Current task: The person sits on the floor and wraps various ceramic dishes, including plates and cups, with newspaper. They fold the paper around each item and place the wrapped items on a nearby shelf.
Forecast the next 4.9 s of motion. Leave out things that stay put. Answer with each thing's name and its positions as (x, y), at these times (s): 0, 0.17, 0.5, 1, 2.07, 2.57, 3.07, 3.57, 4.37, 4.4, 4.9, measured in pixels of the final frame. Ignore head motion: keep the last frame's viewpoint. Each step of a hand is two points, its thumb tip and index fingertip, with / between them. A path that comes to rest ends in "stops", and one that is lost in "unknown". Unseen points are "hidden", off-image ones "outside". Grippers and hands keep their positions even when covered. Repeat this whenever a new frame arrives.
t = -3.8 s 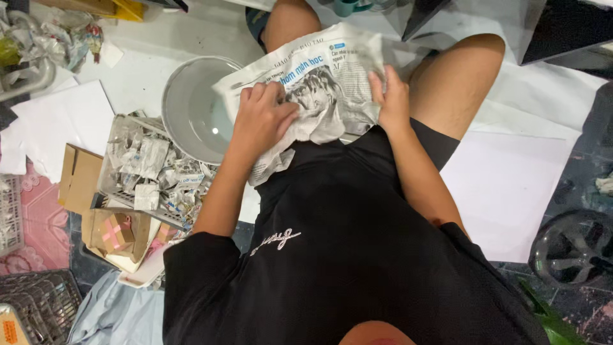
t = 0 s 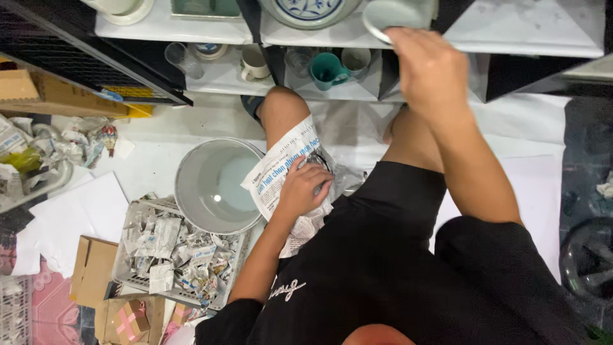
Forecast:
newspaper sheet: (292, 177) (293, 178) (292, 176) (290, 178) (291, 176) (295, 176) (306, 190) (300, 202) stops
small pale white bowl: (393, 18) (390, 16) (378, 16) (403, 11) (403, 11) (403, 11) (403, 11) hidden hidden hidden hidden
blue floral patterned plate: (306, 6) (306, 6) (306, 6) (306, 6) (306, 14) (402, 35) (333, 134) (299, 145) (295, 168) stops
large white bowl with blue markings: (308, 23) (308, 23) (308, 23) (308, 23) (308, 23) (308, 23) hidden hidden (328, 53) (332, 59) (316, 131)
left hand: (329, 183)/(330, 179) (327, 182)/(329, 179) (327, 183)/(330, 180) (330, 185)/(332, 181) (329, 183)/(333, 178) (327, 179)/(330, 176) (279, 158)/(311, 164) (281, 154)/(290, 147) (274, 152)/(294, 153) stops
right hand: (409, 44)/(396, 33) (397, 44)/(381, 30) (377, 48)/(374, 27) (291, 45)/(327, 15) (314, 30)/(313, 13) (408, 38)/(400, 25) (342, 155)/(337, 145) (340, 44)/(317, 49) (353, 71)/(332, 81) (355, 79)/(334, 89) (337, 154)/(327, 159)

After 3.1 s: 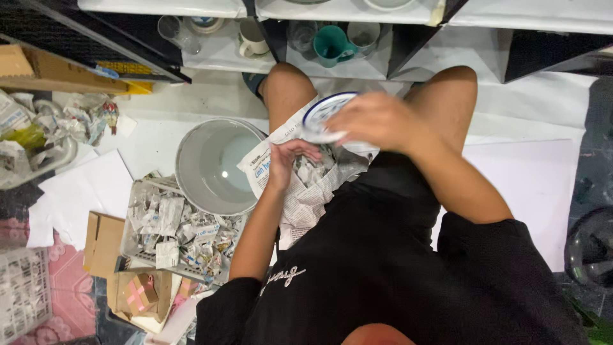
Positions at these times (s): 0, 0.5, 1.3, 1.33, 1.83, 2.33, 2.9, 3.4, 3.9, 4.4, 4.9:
newspaper sheet: (302, 177) (297, 189) (297, 189) (297, 189) (297, 189) (297, 189) (297, 189) (297, 189) (297, 189) (274, 189) (311, 127)
blue floral patterned plate: (330, 117) (300, 129) (296, 153) (293, 153) (297, 157) (297, 139) hidden hidden hidden hidden hidden
large white bowl with blue markings: hidden hidden (325, 28) (330, 35) (317, 114) (299, 99) (309, 122) (307, 124) (300, 106) (289, 131) (274, 130)
left hand: (279, 143)/(312, 148) (283, 138)/(292, 131) (275, 136)/(296, 137) (274, 136)/(297, 137) (279, 135)/(299, 139) (273, 129)/(291, 129) (291, 135)/(293, 124) (291, 138)/(290, 120) (277, 122)/(276, 105) (260, 138)/(270, 125) (245, 140)/(254, 125)
right hand: (343, 139)/(337, 129) (338, 18)/(315, 25) (354, 47)/(332, 59) (356, 56)/(335, 68) (339, 138)/(329, 143) (315, 143)/(333, 127) unknown

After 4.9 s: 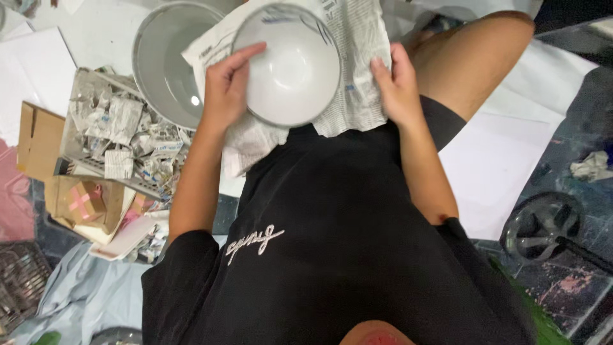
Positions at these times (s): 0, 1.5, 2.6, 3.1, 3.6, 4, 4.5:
newspaper sheet: (354, 81) (294, 81) (254, 128) (272, 111) (286, 95) (260, 111) (262, 113)
large white bowl with blue markings: (286, 64) (282, 104) (267, 133) (284, 133) (287, 114) hidden hidden
left hand: (244, 66)/(260, 49) (258, 93)/(277, 55) (242, 121)/(246, 107) (271, 130)/(267, 107) (251, 143)/(248, 139) (282, 137)/(273, 123) (280, 153)/(283, 129)
right hand: (373, 59)/(373, 55) (345, 147)/(317, 116) (312, 137)/(297, 135) (315, 138)/(264, 106) (321, 132)/(260, 100) (309, 132)/(264, 106) (314, 135)/(261, 103)

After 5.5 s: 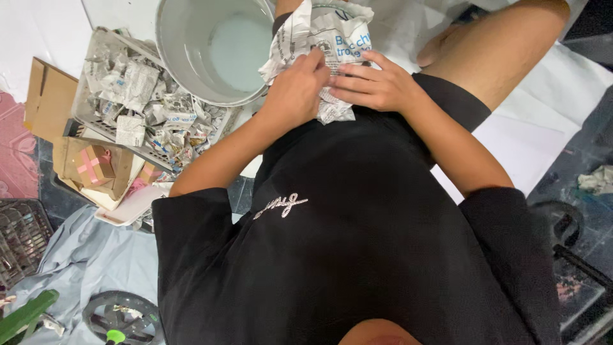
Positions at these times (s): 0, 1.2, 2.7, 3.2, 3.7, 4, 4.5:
newspaper sheet: (321, 48) (322, 47) (576, 71) outside outside outside outside
left hand: (317, 95)/(322, 82) (321, 100)/(316, 91) (476, 78)/(503, 17) (504, 101)/(541, 61) (487, 104)/(515, 81) (494, 100)/(530, 78) (373, 83)/(391, 61)
right hand: (346, 93)/(331, 90) (327, 104)/(326, 99) (532, 98)/(533, 79) outside unknown

